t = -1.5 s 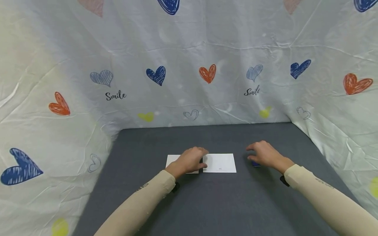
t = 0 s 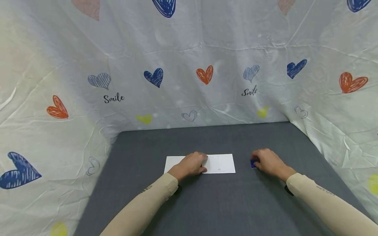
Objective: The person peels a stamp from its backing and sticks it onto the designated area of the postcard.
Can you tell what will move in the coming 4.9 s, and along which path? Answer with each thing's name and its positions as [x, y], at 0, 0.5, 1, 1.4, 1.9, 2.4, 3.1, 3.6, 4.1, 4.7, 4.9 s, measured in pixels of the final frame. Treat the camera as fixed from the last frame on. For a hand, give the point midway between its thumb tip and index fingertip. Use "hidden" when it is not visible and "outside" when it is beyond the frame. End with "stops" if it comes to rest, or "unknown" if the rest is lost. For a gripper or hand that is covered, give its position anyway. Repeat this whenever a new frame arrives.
blue postage stamp: [253, 163] [254, 161] [251, 158] [243, 155] [231, 155] [220, 159] [214, 163] [211, 162] stops
left hand: [195, 162] [195, 163] [196, 162] [197, 158] [198, 155] [199, 156] stops
right hand: [240, 160] [242, 156] [239, 152] [231, 150] [219, 150] [209, 154] [202, 158] [204, 159] [202, 160] stops

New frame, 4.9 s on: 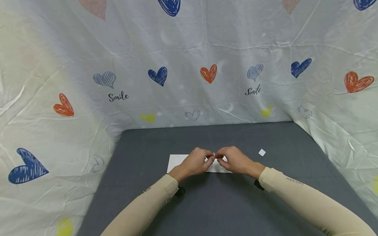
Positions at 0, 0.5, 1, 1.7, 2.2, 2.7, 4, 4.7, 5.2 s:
small white stamp backing paper: hidden hidden hidden [218, 158] [235, 152] [252, 154] hidden hidden [254, 156]
right hand: [204, 157] [204, 158] [203, 159] [210, 157] [227, 149] [245, 151] [225, 148] [210, 156] [204, 159]

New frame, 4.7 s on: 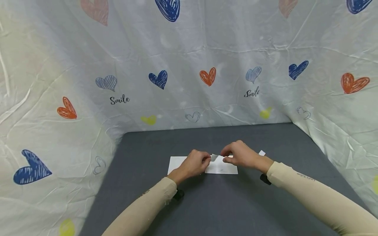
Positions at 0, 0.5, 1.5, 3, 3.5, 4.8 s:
blue postage stamp: [214, 157] [214, 158] [219, 157] [232, 158] stops
left hand: [199, 158] [201, 159] [203, 154] [216, 153] [217, 154] [218, 159]
right hand: [210, 157] [204, 160] [209, 153] [222, 153] [223, 154] [222, 157]

